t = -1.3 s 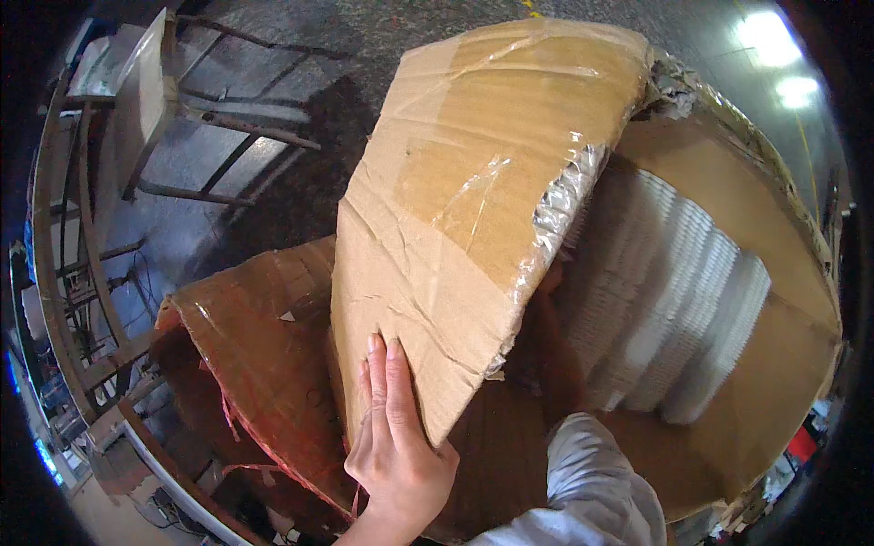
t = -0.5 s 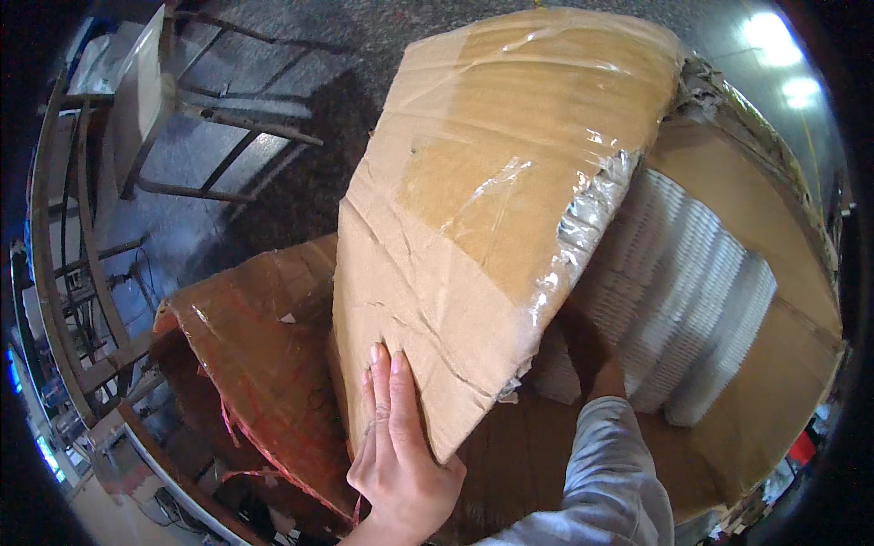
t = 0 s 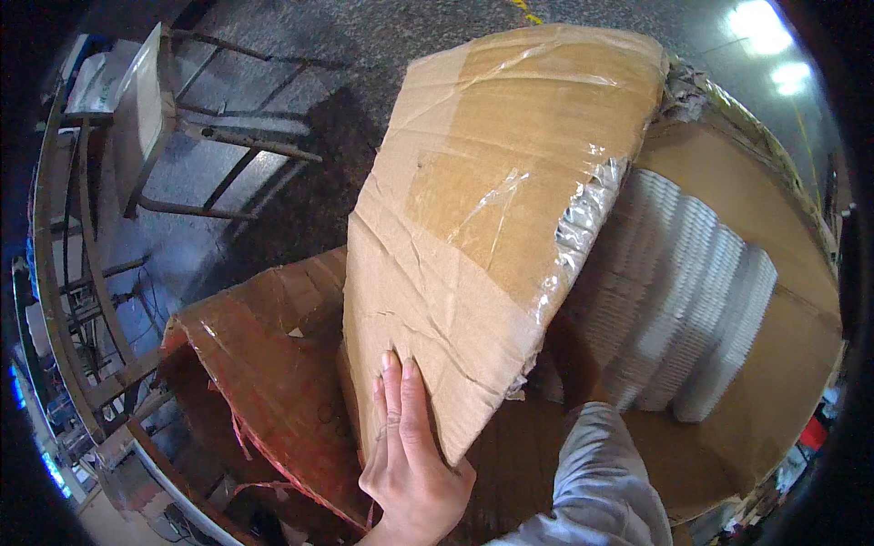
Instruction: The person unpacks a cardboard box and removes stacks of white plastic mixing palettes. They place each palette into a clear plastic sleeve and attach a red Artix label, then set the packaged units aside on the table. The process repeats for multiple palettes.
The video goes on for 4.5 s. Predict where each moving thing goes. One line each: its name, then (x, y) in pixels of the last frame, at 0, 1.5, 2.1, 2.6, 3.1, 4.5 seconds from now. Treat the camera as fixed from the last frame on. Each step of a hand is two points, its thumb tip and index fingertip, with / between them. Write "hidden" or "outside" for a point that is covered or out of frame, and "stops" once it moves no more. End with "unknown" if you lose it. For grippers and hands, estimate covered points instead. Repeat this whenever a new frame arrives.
large cardboard box flap: (492, 225) (491, 197) (494, 198) (503, 192) (448, 178) (465, 188)
left hand: (422, 438)/(404, 362) (425, 438)/(396, 381) (431, 433)/(398, 378) (438, 427)/(398, 383) (415, 443)/(361, 405) (421, 435)/(386, 402)
right hand: (551, 280)/(585, 256) (546, 233)/(556, 187) (546, 233)/(558, 190) (548, 228)/(559, 188) (547, 222)/(554, 176) (540, 234)/(543, 186)

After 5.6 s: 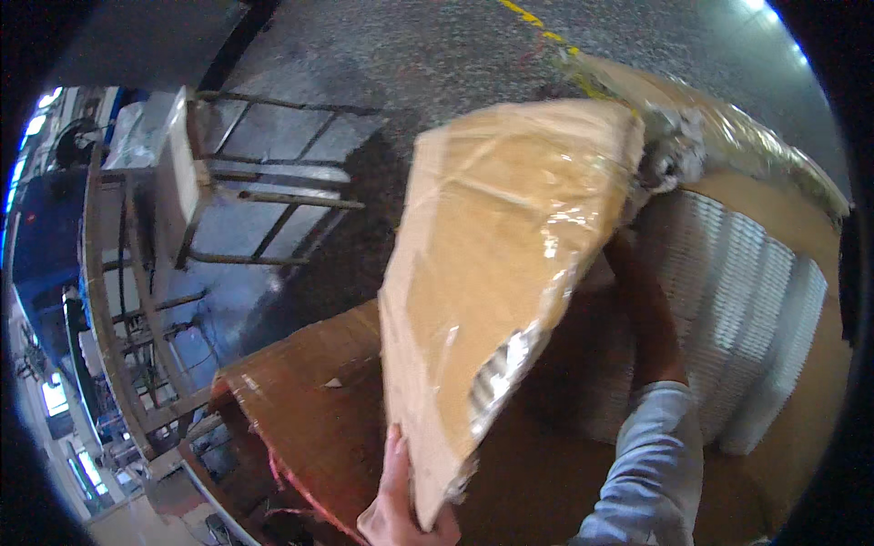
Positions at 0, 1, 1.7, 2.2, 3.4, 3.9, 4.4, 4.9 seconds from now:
large cardboard box flap: (485, 273) (450, 325) outside stops
stack of sleeved white palettes: (601, 266) (717, 337) outside outside outside outside outside outside
left hand: (433, 490)/(393, 444) (512, 416)/(453, 367) outside outside outside outside outside outside
right hand: (593, 248)/(596, 210) (742, 336)/(738, 288) outside outside outside outside outside outside

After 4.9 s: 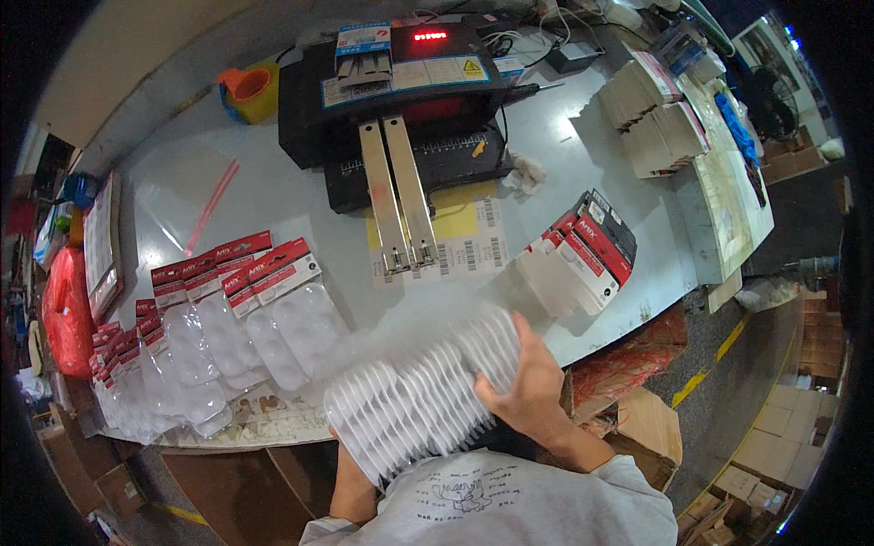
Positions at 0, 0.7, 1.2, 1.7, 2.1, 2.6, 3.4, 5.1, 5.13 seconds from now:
stack of sleeved white palettes: (421, 394) (427, 390) (411, 399) (402, 395) (400, 390) (415, 381) (436, 378) (395, 373) (396, 371)
pile of red-labelled packaged palettes: (216, 344) (216, 344) (216, 344) (216, 344) (216, 344) (216, 344) (158, 379) (185, 365) (185, 365)
left hand: (355, 408)/(379, 376) (342, 423)/(372, 382) (340, 418)/(374, 371) (331, 436)/(343, 388) (343, 428)/(357, 385) (263, 425)/(285, 395) (219, 324)/(231, 299) (372, 392)/(298, 350) (372, 393)/(299, 350)
right hand: (485, 377)/(519, 316) (505, 373)/(522, 342) (433, 436)/(464, 350) (436, 411)/(455, 334) (422, 413)/(437, 334) (420, 399)/(452, 316) (443, 398)/(469, 314) (420, 383)/(450, 314) (422, 385)/(448, 316)

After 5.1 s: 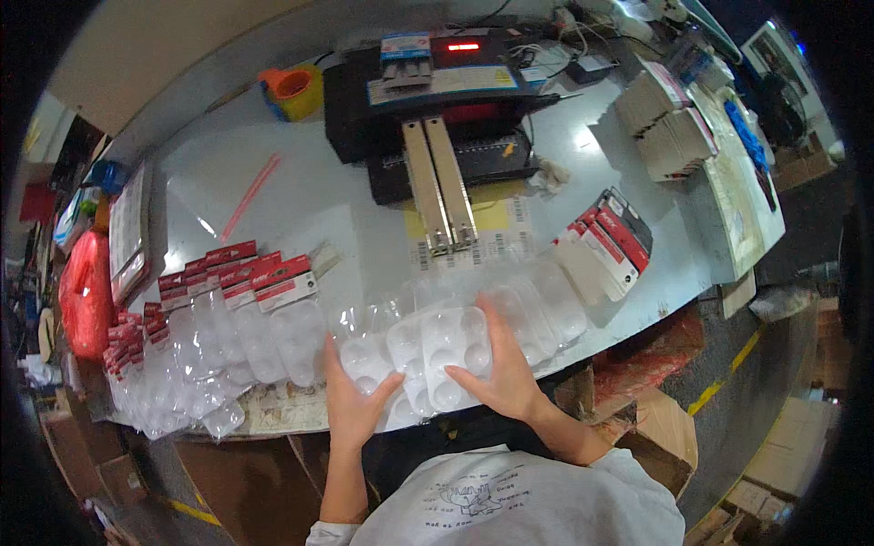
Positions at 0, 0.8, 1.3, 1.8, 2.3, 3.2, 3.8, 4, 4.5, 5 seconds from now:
stack of sleeved white palettes: (427, 355) (440, 354) (452, 351) (467, 346) (445, 351) (465, 345) (468, 341) (460, 345) (477, 331) (477, 331)
white palette in clear sleeve: hidden hidden hidden hidden (498, 350) (498, 350) (498, 350) (498, 350) (492, 369) (471, 366)
left hand: (402, 378)/(331, 335) (481, 398)/(481, 348) (447, 391)/(447, 358) (445, 391)/(446, 355) (398, 394)/(308, 346) (424, 387)/(350, 353) (418, 381)/(352, 348) (421, 375)/(374, 346) (466, 349)/(457, 341) (426, 317)/(450, 323)
right hand: (453, 368)/(480, 302) (511, 347)/(528, 312) (506, 356)/(565, 297) (546, 342)/(592, 298) (510, 359)/(556, 310) (546, 331)/(556, 300) (548, 333)/(566, 292) (534, 344)/(559, 306) (505, 365)/(520, 355) (589, 270)/(627, 215)

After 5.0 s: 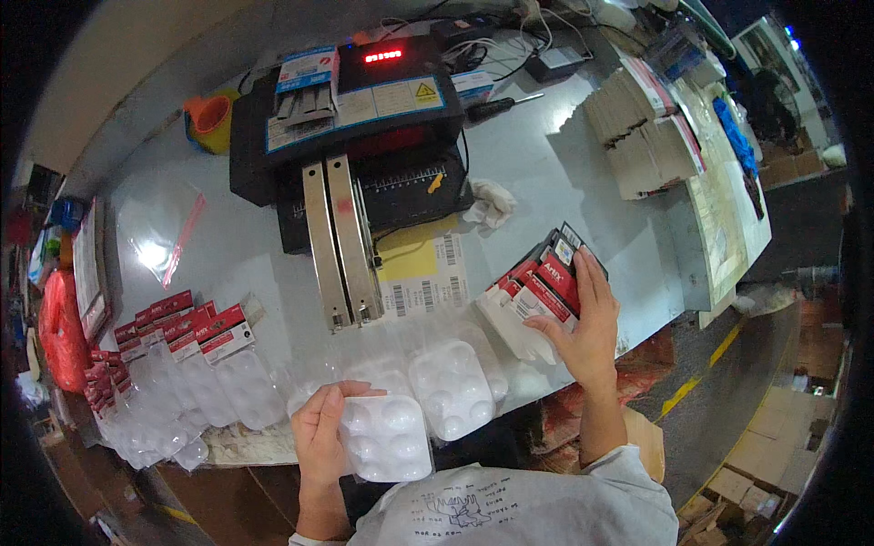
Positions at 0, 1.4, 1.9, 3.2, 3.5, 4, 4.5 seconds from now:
white palette in clear sleeve: (385, 437) (385, 446) (374, 445) (387, 381) (333, 394) (245, 383) (245, 383)
red Artix header card: (549, 289) (405, 380) (366, 365) (362, 296) (311, 310) (223, 325) (223, 325)
white palette in clear sleeve: hidden hidden hidden hidden (344, 459) (335, 427) (342, 460)
red Artix header card: hidden hidden hidden hidden hidden (545, 294) (518, 334)
left hand: (336, 391)/(366, 390) (371, 404)/(375, 403) (326, 400)/(340, 402) (330, 329)/(340, 345) (269, 340)/(276, 343) (297, 398)/(286, 400) (299, 419)/(298, 409)
right hand: (531, 319)/(582, 255) (396, 386)/(404, 365) (426, 383)/(420, 382) (409, 306)/(409, 318) (482, 305)/(495, 271) (550, 305)/(591, 247) (502, 363)/(525, 316)

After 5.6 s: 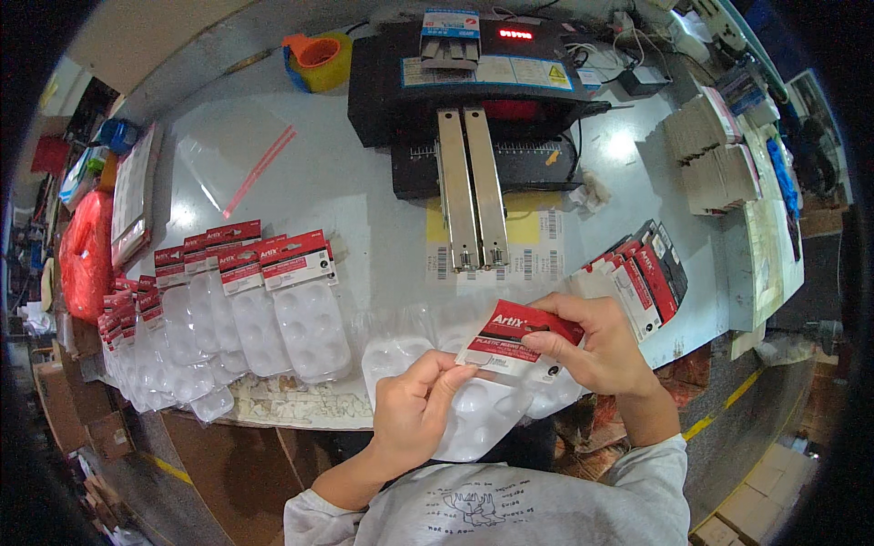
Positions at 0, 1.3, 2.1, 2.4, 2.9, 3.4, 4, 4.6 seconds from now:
white palette in clear sleeve: (475, 414) (464, 398) (472, 339) (424, 355) (307, 332) stops
red Artix header card: (519, 341) (463, 311) (460, 252) (421, 259) (283, 267) stops
white palette in clear sleeve: hidden hidden (412, 419) (412, 419) (410, 389) (323, 383) (488, 414) (482, 419)
red Artix header card: hidden hidden hidden hidden (626, 283) (622, 283) (516, 338) (516, 345)
left hand: (464, 366)/(469, 365) (413, 339)/(425, 346) (421, 272)/(423, 295) (366, 281)/(370, 289) (369, 354)/(351, 356) (257, 360)/(268, 359) (481, 369)/(493, 358) (475, 363)/(475, 364)
right hand: (529, 340)/(524, 317) (514, 343)/(503, 351) (512, 272)/(504, 286) (583, 279)/(588, 261) (632, 277)/(666, 243) (605, 297)/(661, 243) (506, 345)/(538, 311) (501, 342)/(533, 332)

